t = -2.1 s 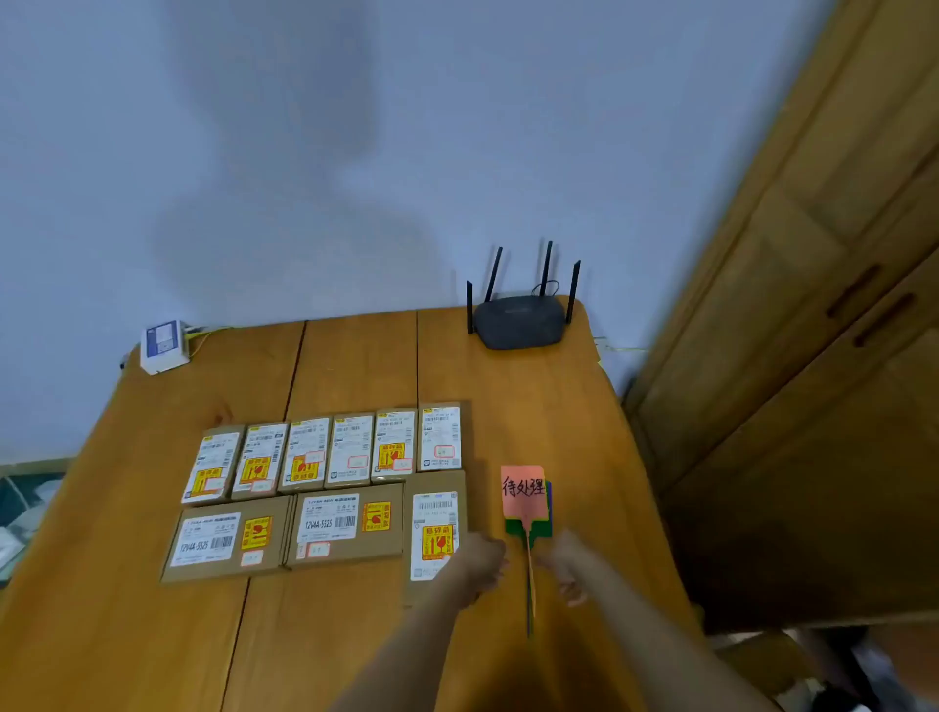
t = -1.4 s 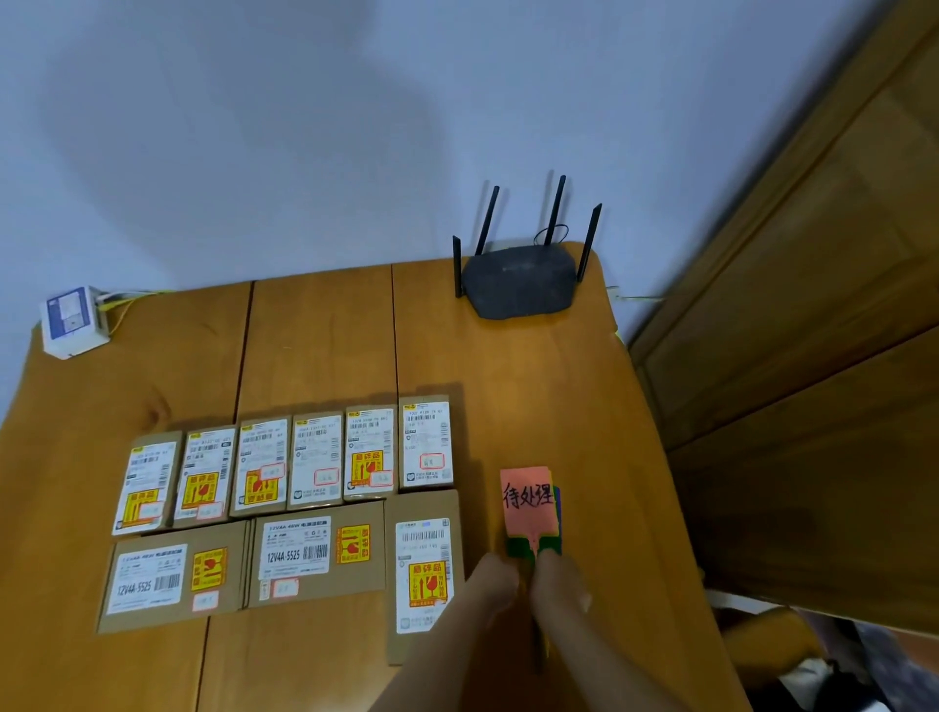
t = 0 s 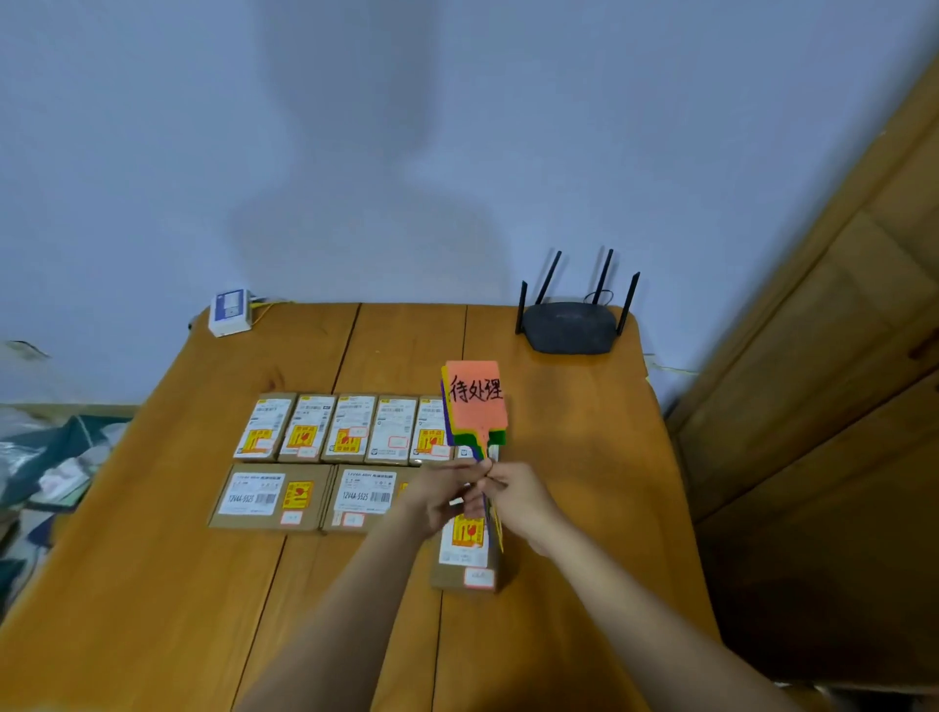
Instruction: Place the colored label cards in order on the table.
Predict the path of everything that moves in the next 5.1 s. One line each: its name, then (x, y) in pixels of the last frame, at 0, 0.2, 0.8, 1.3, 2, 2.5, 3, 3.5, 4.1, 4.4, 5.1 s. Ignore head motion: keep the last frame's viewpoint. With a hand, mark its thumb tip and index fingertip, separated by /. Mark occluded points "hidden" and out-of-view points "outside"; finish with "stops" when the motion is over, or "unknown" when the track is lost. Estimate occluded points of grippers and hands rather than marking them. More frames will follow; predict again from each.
pink label card: (475, 396) (436, 389) (307, 392) (269, 372) (275, 333) (265, 321) stops
yellow label card: (445, 393) (405, 380) (279, 390) (239, 377) (203, 346) (223, 330) (234, 342) (227, 334) (204, 318) (186, 317) (293, 334)
green label card: (478, 436) (426, 434) (284, 440) (232, 416) (188, 362) (204, 344) (215, 357) (208, 350) (184, 332) (176, 340) (205, 345)
purple label card: (448, 424) (394, 410) (257, 413) (207, 396) (163, 355) (190, 334) (202, 344) (194, 337) (168, 323) (160, 332) (182, 346)
left hand: (492, 468)/(491, 472) (446, 462)/(442, 465) (301, 473)/(301, 475) (252, 446)/(244, 451) (206, 380)/(205, 385) (214, 358)/(217, 368) (227, 370)/(227, 376) (222, 364)/(222, 367) (202, 355)/(199, 360) (190, 364)/(195, 373) (215, 379)/(215, 384)
right hand: (487, 481)/(470, 490) (465, 482)/(456, 498) (296, 486)/(289, 491) (264, 455)/(248, 457) (255, 371)/(257, 380) (253, 350)/(247, 349) (260, 359)/(251, 355) (257, 363)/(252, 363) (193, 361)/(193, 373) (184, 362)/(174, 373) (281, 381)/(275, 388)

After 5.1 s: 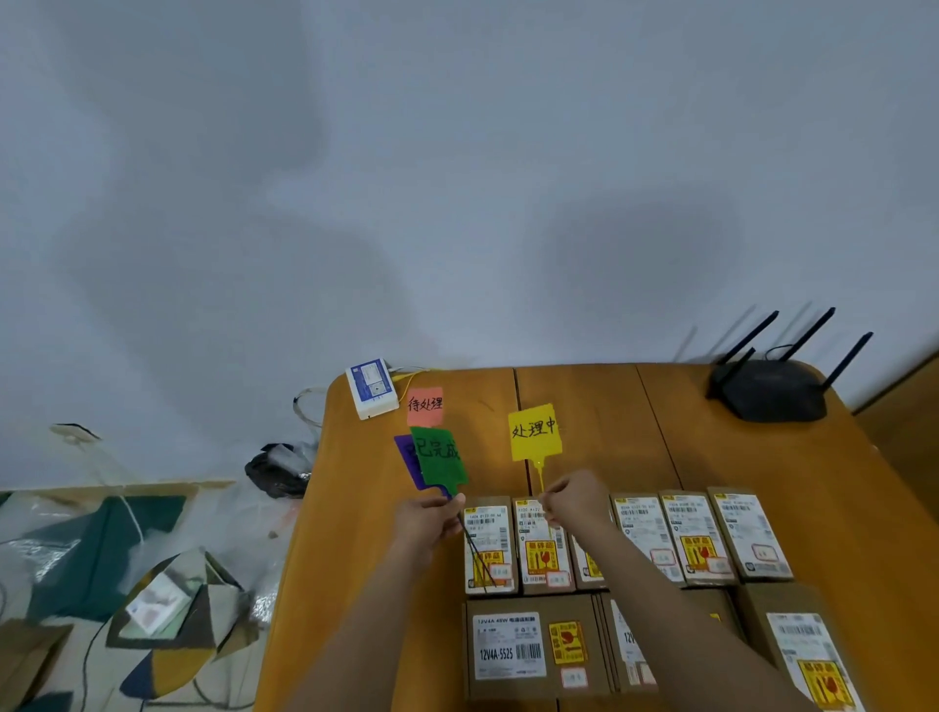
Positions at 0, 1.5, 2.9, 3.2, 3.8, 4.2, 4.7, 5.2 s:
yellow label card: (534, 433) (500, 403) stops
green label card: (437, 457) (434, 425) (626, 428) (625, 409) (572, 405) stops
purple label card: (409, 460) (412, 425) (567, 463) (556, 442) (541, 404) stops
left hand: (465, 503)/(458, 507) (455, 449)/(455, 454) (601, 512)/(599, 506) (588, 485)/(589, 480) (559, 441)/(555, 436) stops
right hand: (549, 500)/(544, 509) (506, 447)/(512, 448) (651, 498)/(649, 497) (646, 463)/(644, 466) (585, 443)/(585, 444) (581, 433)/(585, 441) (584, 437)/(585, 440) (583, 443)/(587, 438)

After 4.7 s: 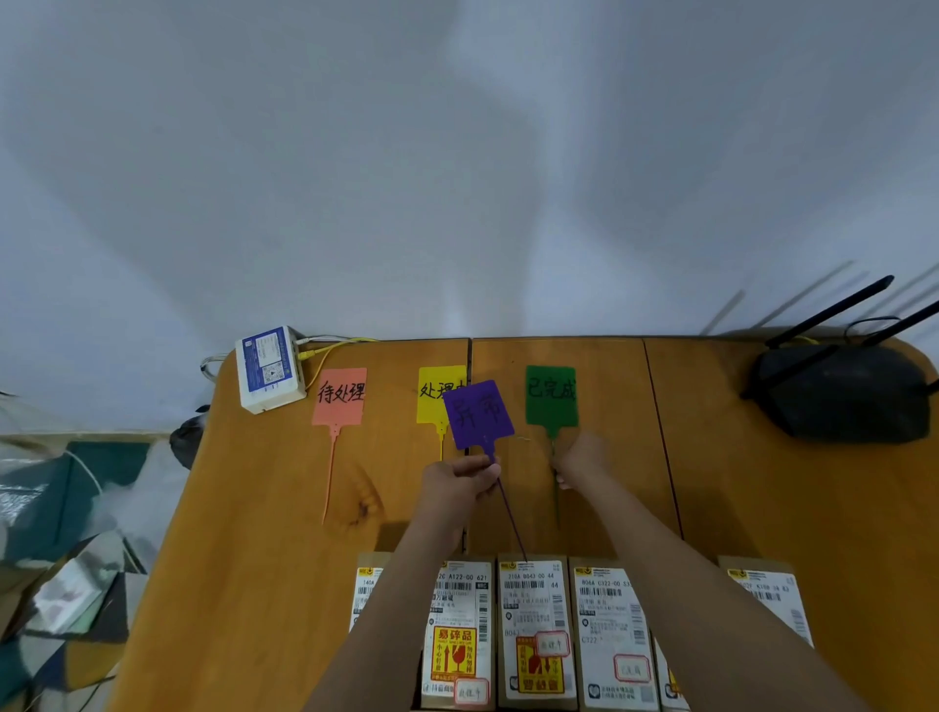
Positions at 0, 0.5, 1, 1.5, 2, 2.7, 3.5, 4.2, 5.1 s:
purple label card: (478, 414) (479, 415) (477, 414) (477, 427) (538, 557) (696, 472) (652, 396) stops
left hand: (498, 471)/(496, 461) (501, 471)/(499, 461) (499, 469)/(496, 460) (500, 508)/(500, 499) (563, 706)/(562, 690) (739, 594)/(739, 587) (659, 466)/(673, 457) (661, 463)/(673, 462) (661, 468)/(674, 471)
right hand: (553, 450)/(553, 457) (551, 459)/(555, 457) (554, 459)/(556, 463) (518, 521)/(504, 545) outside (743, 594)/(753, 619) (670, 458)/(667, 473) (674, 454)/(665, 460) (675, 455)/(668, 461)

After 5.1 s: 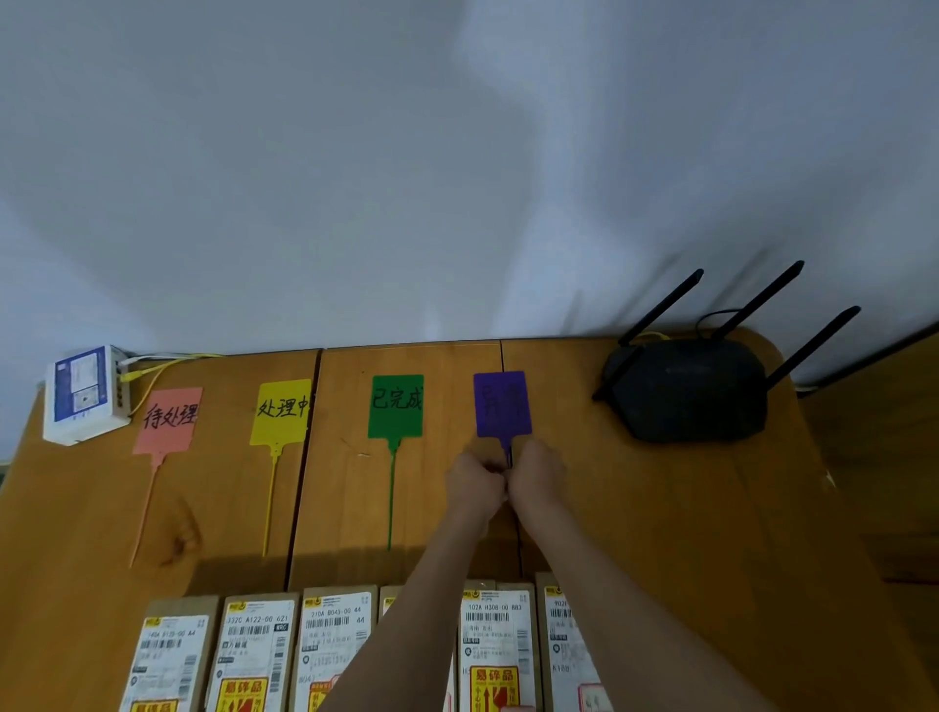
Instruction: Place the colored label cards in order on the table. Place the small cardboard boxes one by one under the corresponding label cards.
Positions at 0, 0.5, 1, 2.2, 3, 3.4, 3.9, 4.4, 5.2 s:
small cardboard box with yellow sticker: (169, 661) (169, 661) (169, 661) (179, 681) (74, 670) outside outside outside outside
left hand: (499, 480)/(510, 483) (484, 504)/(485, 492) outside outside outside unknown
right hand: (518, 464)/(507, 472) (541, 481)/(540, 492) (502, 645)/(501, 670) (151, 686)/(176, 673) outside/(62, 680) outside unknown

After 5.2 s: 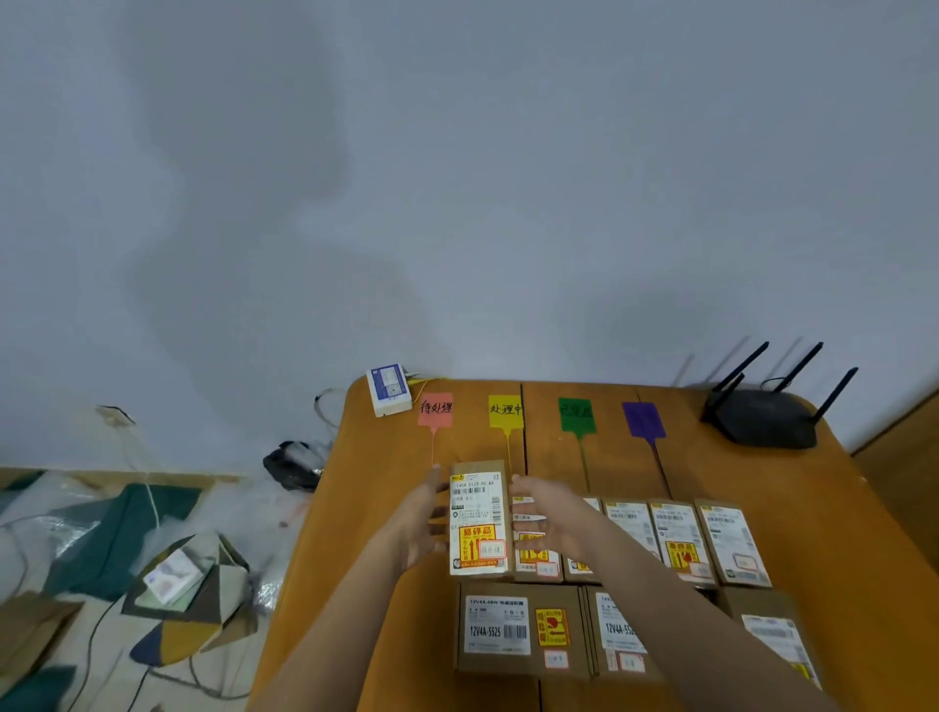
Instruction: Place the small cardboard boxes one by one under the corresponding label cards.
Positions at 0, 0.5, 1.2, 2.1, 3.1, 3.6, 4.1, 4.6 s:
small cardboard box with yellow sticker: (480, 520) (466, 463) (468, 417) stops
small cardboard box with yellow sticker: (536, 549) (536, 549) (536, 549) (536, 549) (534, 537) (517, 531) (518, 458) (526, 437)
left hand: (442, 467)/(463, 487) (443, 435)/(462, 445) (455, 398)/(462, 403) (447, 406)/(453, 410) (523, 505)/(534, 523) (516, 502)/(527, 517) (486, 431)/(500, 444) (477, 406)/(498, 423)
right hand: (508, 480)/(500, 495) (482, 441)/(473, 453) (483, 406)/(476, 406) (483, 403)/(479, 404) (553, 494)/(548, 524) (534, 489)/(522, 514) (559, 430)/(543, 453) (575, 407)/(558, 427)

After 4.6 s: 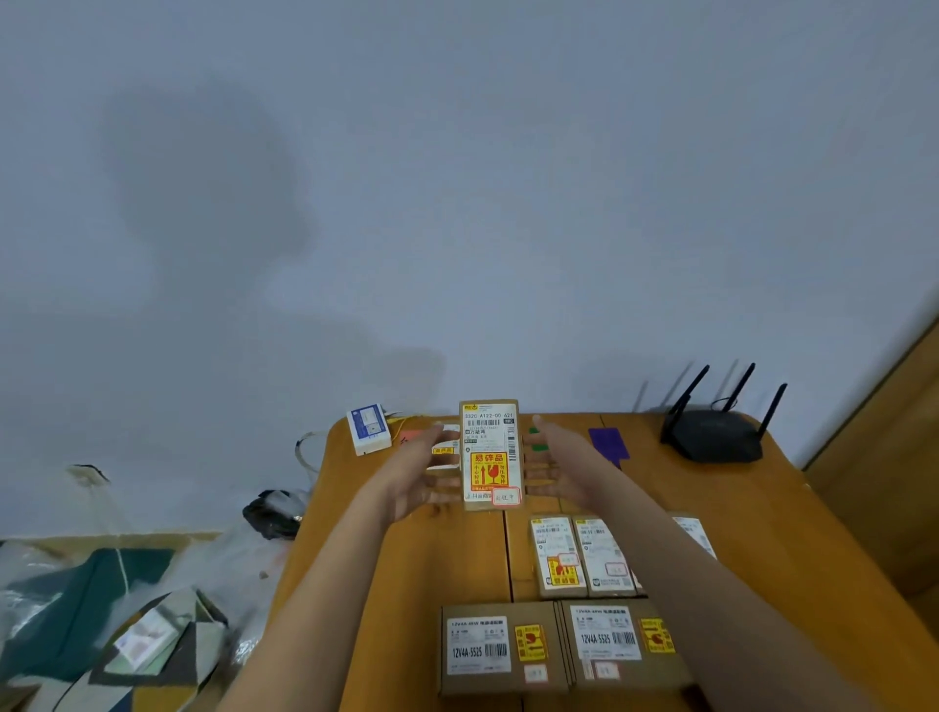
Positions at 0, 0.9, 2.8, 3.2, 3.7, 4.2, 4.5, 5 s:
small cardboard box with yellow sticker: (491, 454) (515, 488) (519, 432) stops
small cardboard box with yellow sticker: (558, 555) (558, 555) (558, 555) (558, 555) (556, 556) (541, 553) (527, 539) (493, 459)
left hand: (445, 426)/(465, 441) (485, 467)/(493, 480) (498, 462)/(498, 471) (520, 490)/(521, 493) (536, 526)/(528, 536) (529, 524)/(538, 541) (513, 514)/(521, 529) (462, 435)/(471, 440)
right hand: (530, 422)/(518, 443) (544, 471)/(533, 488) (551, 439)/(547, 451) (568, 458)/(569, 494) (567, 509)/(565, 538) (549, 520)/(545, 537) (540, 514)/(532, 528) (522, 434)/(515, 436)

